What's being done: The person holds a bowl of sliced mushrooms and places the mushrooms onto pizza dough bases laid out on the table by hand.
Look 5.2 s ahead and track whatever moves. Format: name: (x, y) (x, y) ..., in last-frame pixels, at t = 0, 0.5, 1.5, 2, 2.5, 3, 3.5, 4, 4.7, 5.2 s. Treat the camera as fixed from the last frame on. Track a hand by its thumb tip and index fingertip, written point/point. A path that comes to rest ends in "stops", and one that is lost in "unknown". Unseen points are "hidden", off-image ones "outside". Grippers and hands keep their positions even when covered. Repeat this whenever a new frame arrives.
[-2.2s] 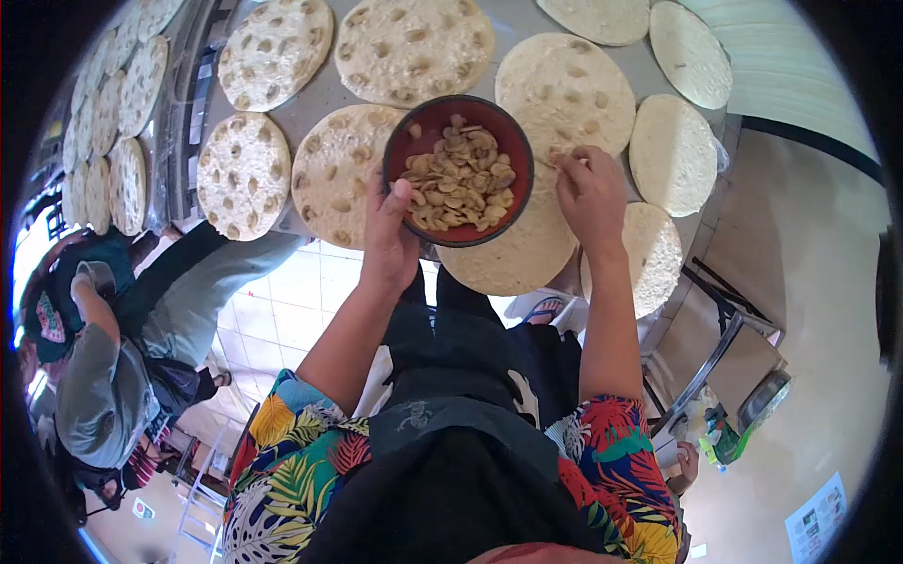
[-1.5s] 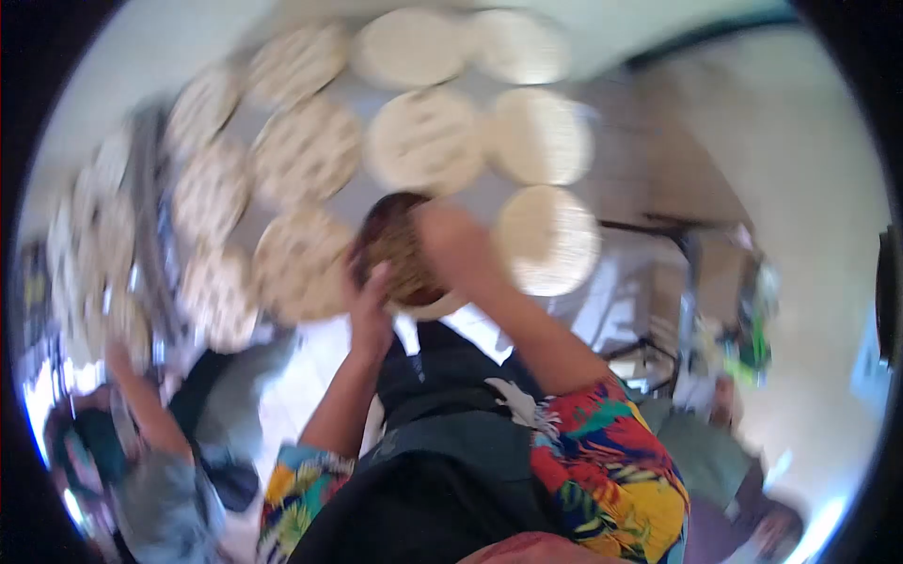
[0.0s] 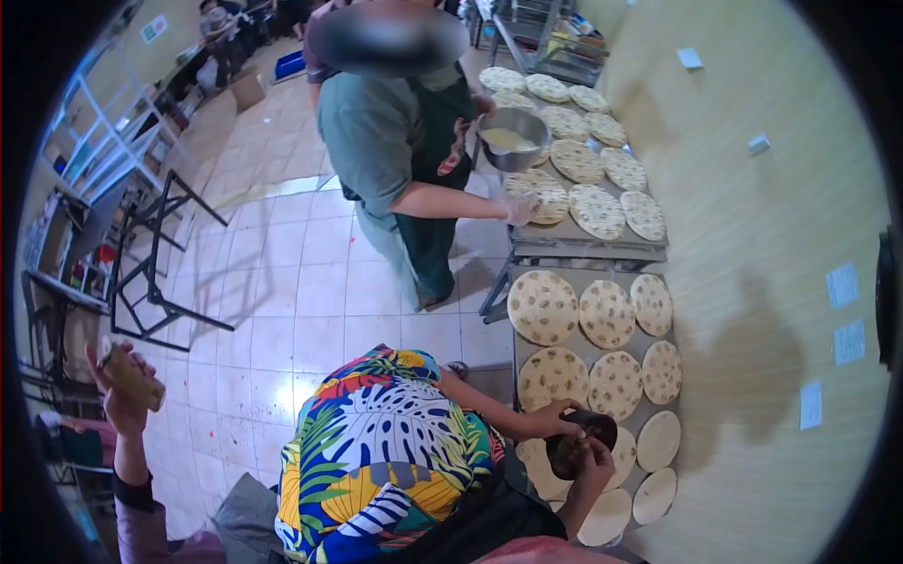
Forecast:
red and black bowl of sliced mushrooms: (580, 443) (540, 433) (574, 409) (578, 395) (574, 398) (576, 406) (586, 418) (596, 448) (591, 457) (591, 466)
left hand: (583, 439)/(586, 419) (174, 353)/(126, 304) (568, 394)/(569, 384) (575, 376)/(571, 374) (568, 380)/(568, 378) (571, 386)/(569, 383) (583, 399)/(581, 391) (598, 436)/(597, 414) (593, 438)/(598, 424) (598, 433)/(597, 438)
right hand: (585, 445)/(588, 441) (583, 423)/(583, 419) (619, 505)/(621, 500) (551, 462)/(551, 462) (577, 485)/(576, 482) (596, 487)/(598, 484) (602, 483)/(604, 483) (597, 468)/(601, 462) (594, 472)/(599, 465) (608, 479)/(612, 471)

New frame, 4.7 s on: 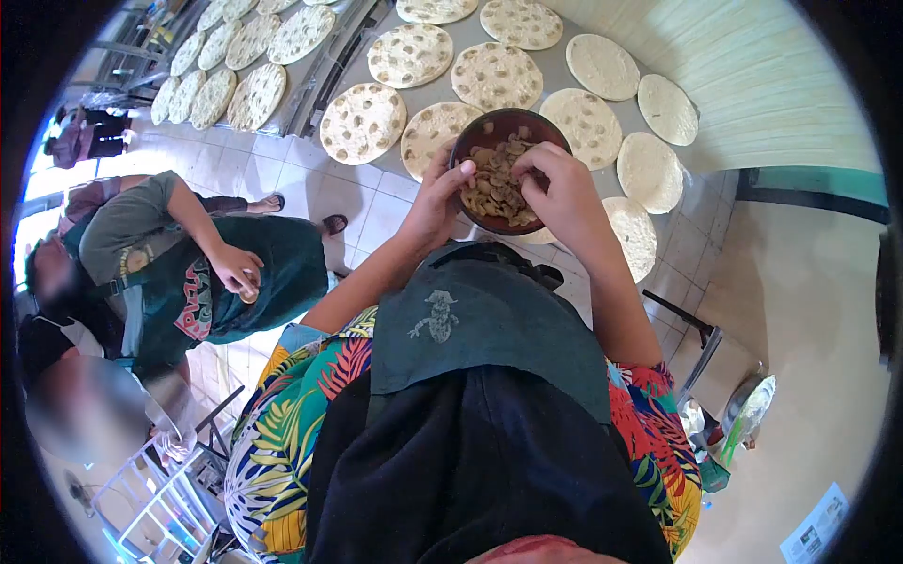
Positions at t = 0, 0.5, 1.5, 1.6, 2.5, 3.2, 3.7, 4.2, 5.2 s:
red and black bowl of sliced mushrooms: (508, 172) (523, 177) (544, 190) (523, 176) (415, 231) (395, 228) (407, 253) (407, 267) (423, 294)
left hand: (471, 162)/(473, 138) (467, 152)/(495, 146) (524, 168)/(545, 177) (500, 150)/(521, 160) (395, 192)/(429, 202) (359, 193)/(407, 174) (376, 217)/(419, 204) (382, 229)/(424, 219) (409, 258)/(444, 248)
right hand: (530, 181)/(525, 169) (545, 173)/(534, 162) (529, 197)/(541, 183) (511, 187)/(521, 183) (423, 233)/(437, 212) (408, 234)/(418, 217) (426, 269)/(431, 248) (414, 269)/(422, 250) (367, 337)/(372, 313)

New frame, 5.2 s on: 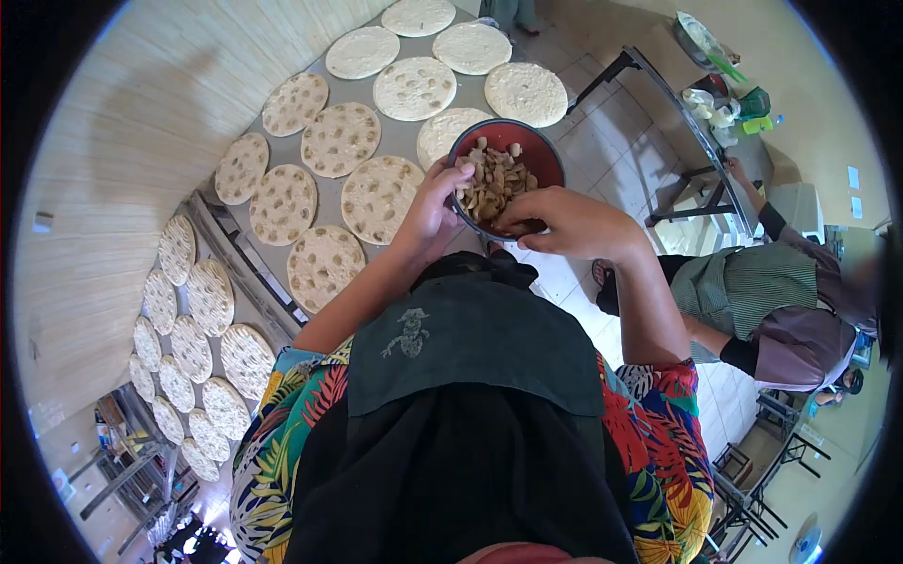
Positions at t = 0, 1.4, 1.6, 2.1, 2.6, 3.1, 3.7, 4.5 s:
red and black bowl of sliced mushrooms: (504, 179) (447, 187) (422, 172) (396, 149) (390, 146) (392, 145) (386, 145) (374, 124)
left hand: (467, 167)/(470, 152) (412, 188)/(426, 178) (384, 178)/(401, 175) (361, 160)/(372, 162) (358, 158)/(369, 162) (365, 158)/(365, 164) (356, 158)/(367, 164) (347, 136)/(344, 141)
right hand: (524, 243)/(504, 229) (494, 103)/(483, 102) (474, 62)/(469, 65) (443, 62)/(441, 64) (428, 53)/(424, 54) (426, 50)/(425, 49) (416, 52)/(419, 54) (381, 76)/(375, 78)

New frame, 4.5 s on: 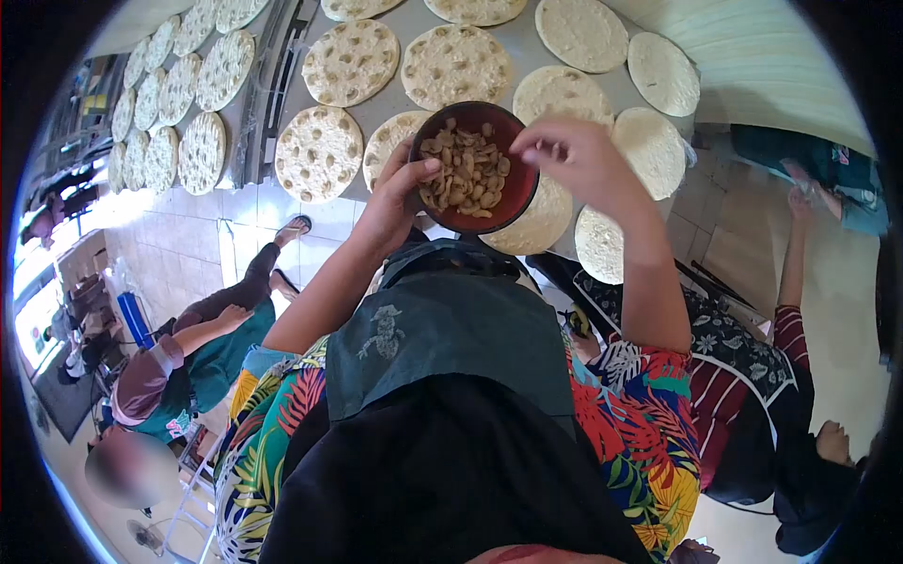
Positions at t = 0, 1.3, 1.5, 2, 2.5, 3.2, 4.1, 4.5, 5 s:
red and black bowl of sliced mushrooms: (473, 168) (475, 172) (453, 174) (429, 184) (417, 185) (373, 250) (336, 302) (342, 292) (331, 297)
left hand: (434, 162)/(438, 135) (439, 171)/(437, 144) (416, 174)/(414, 150) (391, 187)/(390, 165) (359, 187)/(380, 154) (310, 247)/(341, 195) (268, 310)/(296, 239) (284, 300)/(307, 235) (292, 308)/(313, 239)
right hand: (535, 147)/(530, 137) (549, 128)/(543, 121) (593, 89)/(595, 87) (593, 84)/(596, 85) (513, 116)/(507, 108) (351, 281)/(336, 258) (349, 308)/(331, 303) (347, 312)/(333, 305) (337, 253)/(318, 238)

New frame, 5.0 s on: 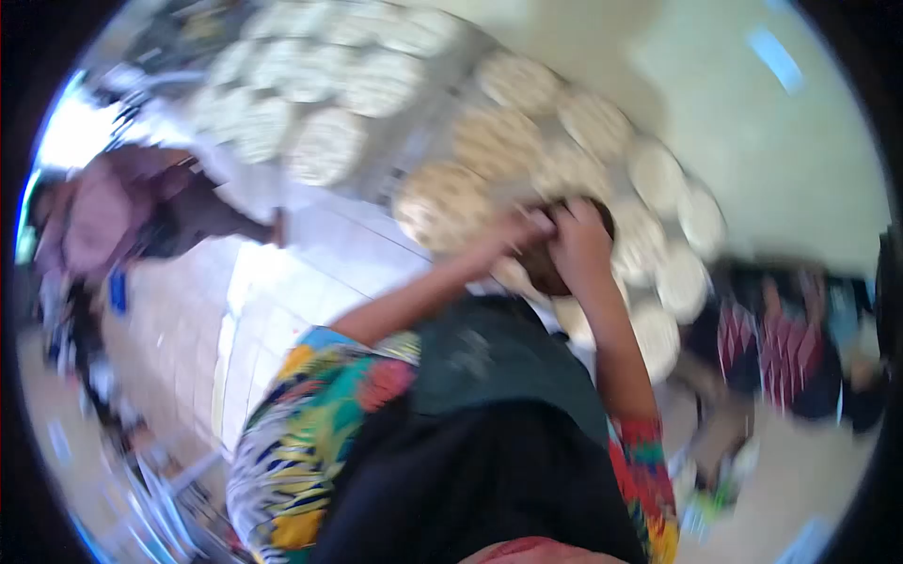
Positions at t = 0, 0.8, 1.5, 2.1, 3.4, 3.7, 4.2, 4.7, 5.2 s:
red and black bowl of sliced mushrooms: (562, 245) (549, 273) (547, 278) (557, 284) (501, 306) (503, 304) (509, 302) (515, 302) (532, 295)
left hand: (549, 227)/(554, 207) (527, 252)/(518, 238) (515, 252)/(519, 247) (528, 257)/(529, 253) (471, 289)/(466, 284) (473, 286)/(468, 281) (478, 283)/(474, 279) (484, 284)/(482, 275) (506, 276)/(497, 266)
right hand: (554, 230)/(552, 211) (534, 278)/(524, 269) (566, 268)/(557, 262) (542, 287)/(537, 282) (607, 240)/(609, 240) (614, 230)/(612, 226) (601, 250)/(595, 246) (596, 235)/(594, 233) (524, 292)/(518, 279)

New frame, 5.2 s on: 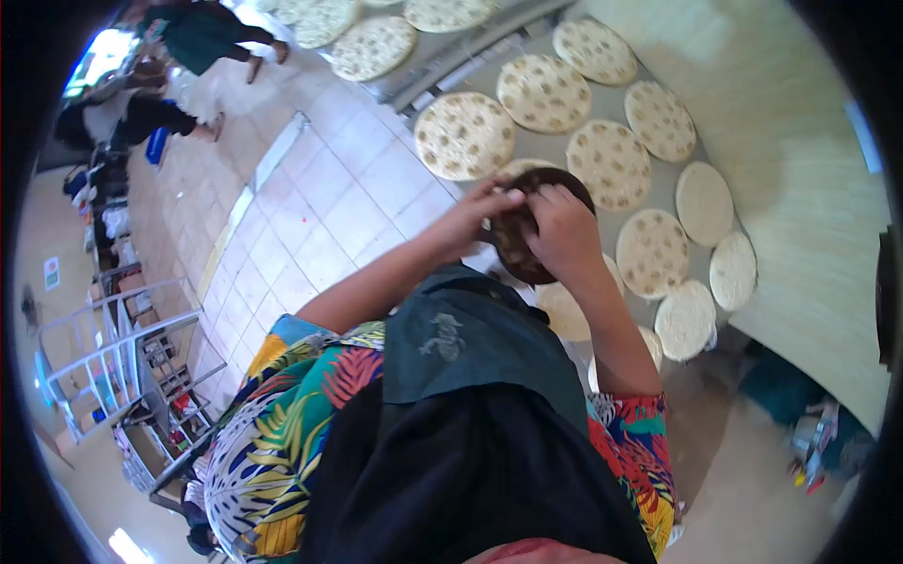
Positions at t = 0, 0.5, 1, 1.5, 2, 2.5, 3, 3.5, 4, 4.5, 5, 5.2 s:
red and black bowl of sliced mushrooms: (539, 226) (540, 219) (547, 215) (544, 211) (517, 197) (512, 199) (507, 200) (512, 200) (517, 203) (517, 204) (523, 209) (526, 215)
left hand: (514, 193)/(518, 182) (526, 195)/(527, 184) (532, 186)/(529, 172) (521, 182)/(523, 169) (478, 171)/(493, 180) (479, 169)/(491, 176) (472, 171)/(480, 179) (480, 171)/(491, 179) (486, 169)/(494, 176) (488, 171)/(497, 175) (492, 174)/(508, 177) (493, 178)/(511, 176)
right hand: (528, 217)/(527, 202) (527, 199)/(528, 195) (530, 217)/(525, 194) (531, 207)/(525, 187) (603, 190)/(598, 184) (647, 233)/(648, 233) (631, 231)/(629, 229) (638, 244)/(641, 235) (621, 255)/(623, 255) (640, 269)/(642, 266) (661, 265)/(664, 261) (632, 235)/(635, 223)

